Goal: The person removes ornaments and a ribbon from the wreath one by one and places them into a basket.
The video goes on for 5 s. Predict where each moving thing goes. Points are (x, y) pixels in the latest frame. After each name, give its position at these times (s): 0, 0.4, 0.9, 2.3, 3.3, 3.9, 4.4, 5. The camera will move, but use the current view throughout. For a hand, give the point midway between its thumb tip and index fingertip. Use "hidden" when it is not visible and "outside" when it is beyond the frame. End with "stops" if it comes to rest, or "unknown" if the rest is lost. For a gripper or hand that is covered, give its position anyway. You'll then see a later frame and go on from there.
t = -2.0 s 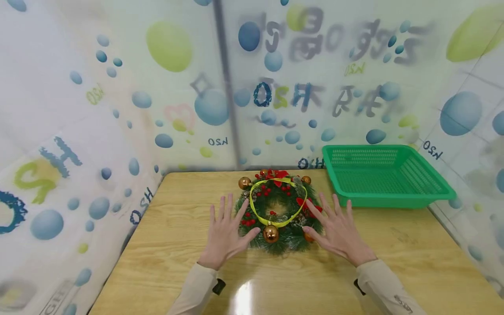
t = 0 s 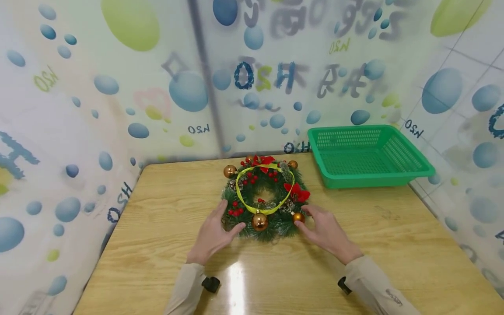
small orange ball ornament: (298, 218) (297, 215) (296, 206) (288, 200) (301, 192) (312, 185) (316, 179) (326, 168)
left hand: (231, 212) (230, 212) (222, 205) (221, 205) unknown
right hand: (294, 216) (292, 217) (290, 208) (284, 201) (296, 194) (307, 185) (313, 180) (321, 168)

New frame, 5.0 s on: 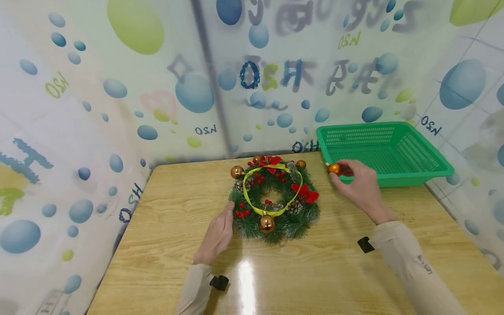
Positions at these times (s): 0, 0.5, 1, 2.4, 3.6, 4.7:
small orange ball ornament: (334, 169) (340, 158) (348, 152) (376, 143) (355, 176) hidden
right hand: (329, 169) (336, 159) (344, 153) (372, 144) (368, 146) (343, 159)

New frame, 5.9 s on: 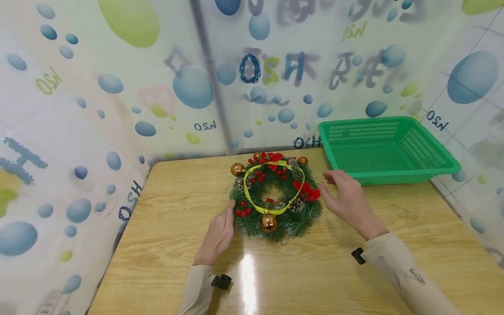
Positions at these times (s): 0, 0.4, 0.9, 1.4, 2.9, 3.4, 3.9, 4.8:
large shiny copper ball ornament: (269, 223) (269, 223) (269, 223) (268, 221) (277, 204) (279, 194) (277, 193) (287, 183)
right hand: (316, 181) (298, 192) (273, 212) (263, 222) (270, 204) (274, 194) (272, 190) (282, 181)

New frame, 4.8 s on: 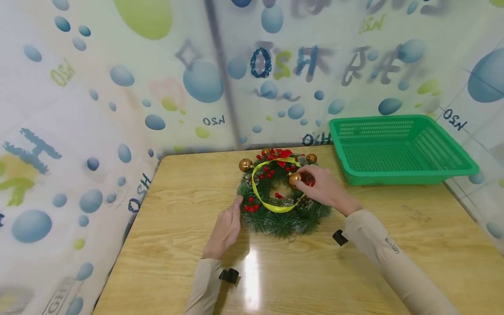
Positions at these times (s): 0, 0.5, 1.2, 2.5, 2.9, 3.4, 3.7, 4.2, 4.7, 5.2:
large shiny copper ball ornament: (296, 180) (308, 172) (331, 157) (372, 151) (381, 147) (389, 147) (393, 145) (385, 160) stops
right hand: (291, 179) (304, 170) (326, 155) (367, 149) (375, 147) (385, 146) (388, 145) (392, 143) (380, 151) (367, 157)

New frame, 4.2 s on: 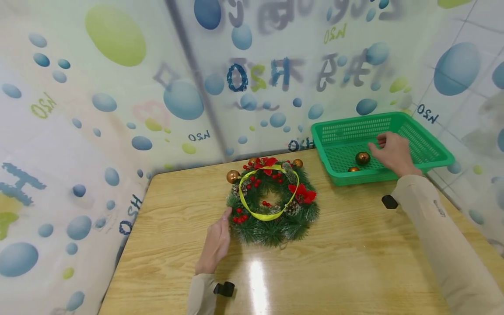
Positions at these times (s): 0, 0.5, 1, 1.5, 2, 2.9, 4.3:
left hand: (223, 212) (223, 212) (223, 211) (224, 211) (224, 211) (224, 211) (234, 223)
right hand: (369, 141) (357, 151) (345, 157) (335, 164) (324, 175) (307, 206) (300, 183)

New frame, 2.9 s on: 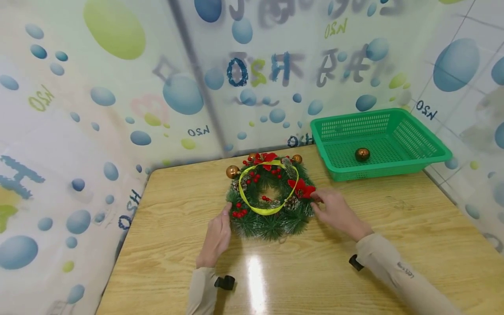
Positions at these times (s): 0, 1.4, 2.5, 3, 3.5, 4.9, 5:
left hand: (224, 207) (234, 218) (244, 229) (224, 213) (227, 213) (244, 229) (246, 229)
right hand: (307, 202) (299, 179) (296, 172) (309, 187) (305, 192) (297, 174) (298, 177)

